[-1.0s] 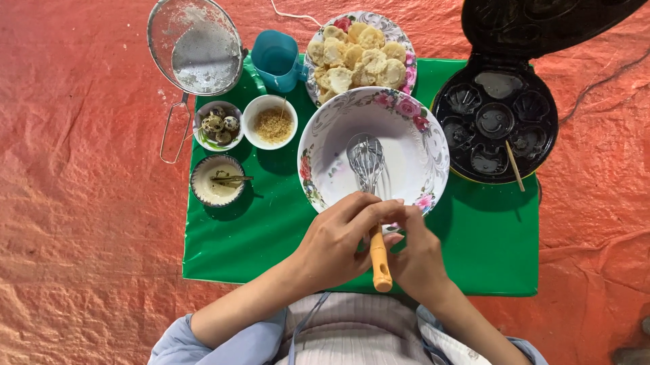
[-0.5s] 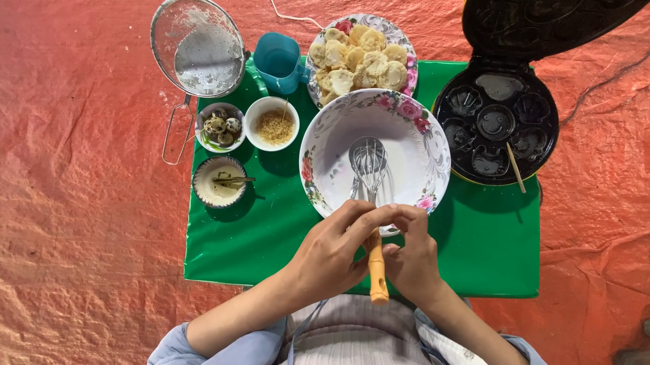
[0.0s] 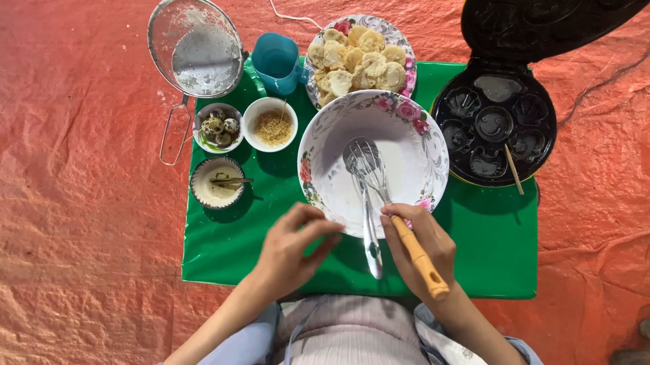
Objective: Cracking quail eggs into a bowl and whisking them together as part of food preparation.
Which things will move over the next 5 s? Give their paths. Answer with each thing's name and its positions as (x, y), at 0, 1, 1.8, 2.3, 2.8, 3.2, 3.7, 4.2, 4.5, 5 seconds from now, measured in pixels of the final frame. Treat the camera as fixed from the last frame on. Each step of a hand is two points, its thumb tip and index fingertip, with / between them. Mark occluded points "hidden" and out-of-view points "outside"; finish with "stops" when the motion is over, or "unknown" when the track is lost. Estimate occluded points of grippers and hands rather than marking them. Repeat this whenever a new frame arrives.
wire whisk with wooden handle: (394, 216) (453, 183) (457, 193) (427, 191) (430, 197) (434, 203) (494, 184) (468, 171) (456, 174) (447, 172)
metal ladle: (366, 208) (336, 179) (306, 175) (305, 183) (303, 178) (302, 180) (303, 179) (306, 174) stops
left hand: (338, 236)/(341, 226) (332, 210)/(337, 193) (298, 174)/(311, 175) (295, 180)/(314, 167) (294, 174)/(312, 159) (291, 181)/(309, 163) (297, 180)/(309, 160) (297, 173)/(312, 152) stops
right hand: (386, 218)/(388, 211) (451, 174)/(448, 173) (451, 181)/(453, 189) (424, 189)/(429, 171) (432, 198)/(438, 173) (436, 198)/(457, 174) (497, 169)/(494, 149) (450, 153)/(454, 133) (444, 153)/(445, 143) (438, 153)/(433, 136)

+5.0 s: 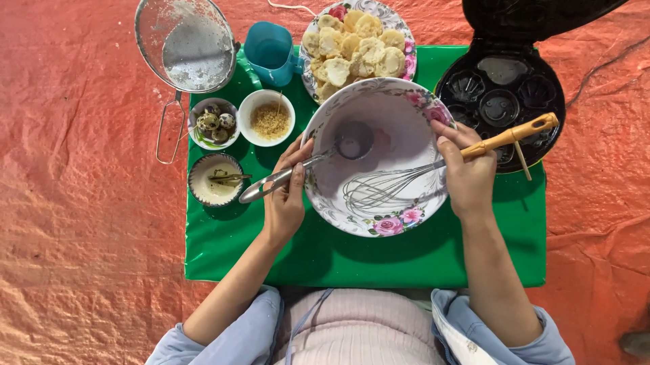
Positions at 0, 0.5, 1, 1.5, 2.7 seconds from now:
wire whisk with wooden handle: (450, 160) (457, 165) (472, 171) (472, 179) (457, 151)
metal ladle: (304, 164) (304, 171) (327, 195) (348, 214) (318, 178)
left hand: (296, 164)/(311, 142) (298, 168)/(313, 175) (333, 192)/(331, 198) (356, 217)/(349, 220) (310, 167)/(323, 175)
right hand: (440, 141)/(434, 124) (454, 152)/(438, 127) (469, 156)/(442, 127) (472, 162)/(438, 130) (466, 131)/(432, 120)

